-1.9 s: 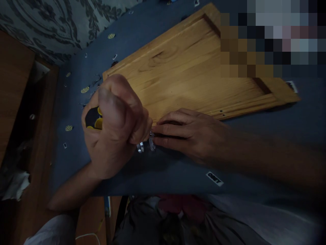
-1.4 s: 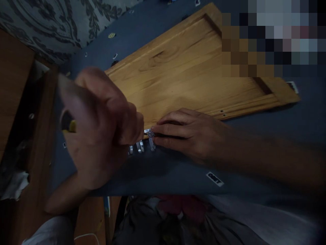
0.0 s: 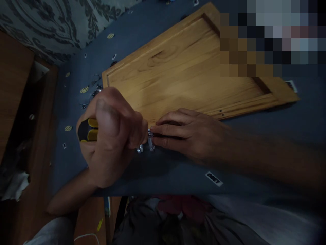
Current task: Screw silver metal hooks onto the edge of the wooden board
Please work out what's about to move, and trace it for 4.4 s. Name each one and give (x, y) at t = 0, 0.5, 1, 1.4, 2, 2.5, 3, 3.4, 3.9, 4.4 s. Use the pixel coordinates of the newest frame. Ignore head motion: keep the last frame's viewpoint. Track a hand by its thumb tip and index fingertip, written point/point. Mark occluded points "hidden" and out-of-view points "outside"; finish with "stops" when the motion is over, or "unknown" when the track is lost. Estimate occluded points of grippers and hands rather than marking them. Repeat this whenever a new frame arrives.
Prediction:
yellow and black screwdriver: (90, 129) (75, 124) (61, 119) (75, 117) (78, 111) (92, 109) (90, 112) (101, 104) (113, 105) (155, 102)
right hand: (159, 144)/(151, 141) (163, 143)/(151, 140) (164, 141)/(152, 141) (167, 145)/(153, 141) (166, 142)/(147, 140) (167, 137)/(150, 139) (167, 139)/(152, 139) (161, 130)/(142, 126) (136, 123)/(139, 122) (159, 101)/(160, 105)

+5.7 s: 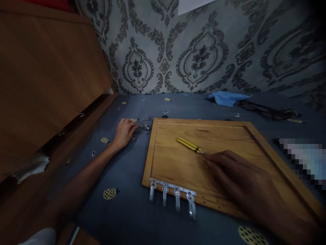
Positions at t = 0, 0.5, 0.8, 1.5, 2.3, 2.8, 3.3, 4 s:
silver metal hook: hidden (141, 129) (137, 133) (129, 132) (128, 130) (133, 138) (137, 137) (166, 156)
left hand: (139, 129)/(137, 125) (138, 129)/(139, 131) (140, 141)/(139, 140) (128, 130)/(128, 128) (128, 127)/(128, 124) (134, 133)/(133, 132) (137, 137)/(137, 130) (165, 155)/(163, 148)
right hand: (211, 162)/(203, 162) (211, 163)/(203, 163) (209, 162)/(204, 161) (209, 168)/(204, 162) (210, 166)/(204, 163) (208, 165)/(204, 162) (208, 164)/(203, 163) (201, 178)/(194, 176)

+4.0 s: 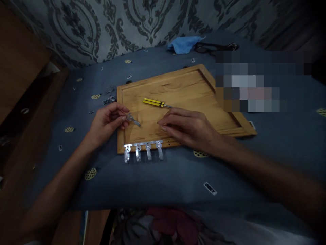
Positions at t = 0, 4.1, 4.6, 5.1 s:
silver metal hook: (133, 120) hidden hidden (172, 146)
left hand: (131, 120)/(128, 113) (140, 126)/(143, 129) (171, 168)/(176, 139) (174, 162)/(173, 131)

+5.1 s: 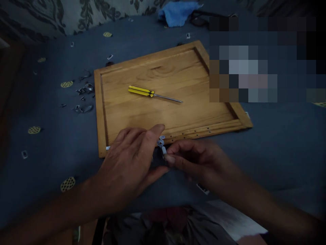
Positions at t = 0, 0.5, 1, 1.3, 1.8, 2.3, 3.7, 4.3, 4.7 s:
left hand: (165, 164)/(164, 129) (167, 161)/(161, 127) (164, 157)/(162, 127) (162, 156)/(161, 129) (165, 158)/(161, 130) stops

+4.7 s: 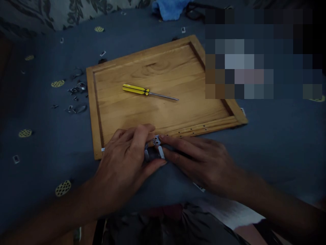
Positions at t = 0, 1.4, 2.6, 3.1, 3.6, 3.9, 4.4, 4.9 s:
left hand: (161, 157)/(156, 130) (152, 164)/(154, 127) (150, 162)/(154, 129) (150, 162)/(154, 131) (150, 161)/(155, 132) (150, 164)/(154, 131) (148, 163)/(144, 122) (128, 132)/(122, 111)

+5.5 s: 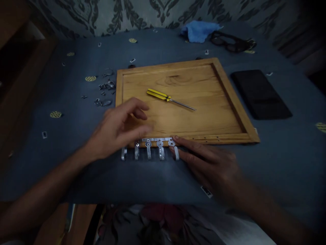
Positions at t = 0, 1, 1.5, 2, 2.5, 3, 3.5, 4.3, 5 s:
yellow and black screwdriver: (168, 99) (168, 99) (168, 99) (168, 99) (168, 99) (168, 99) (168, 99) (166, 99) (149, 109)
left hand: (153, 128)/(147, 111) (159, 158)/(167, 124) (162, 165)/(162, 118) (160, 160)/(164, 122) (161, 161)/(163, 122) (158, 162)/(159, 121) (158, 165)/(161, 124) (152, 91)/(158, 84) (151, 99)/(139, 98)

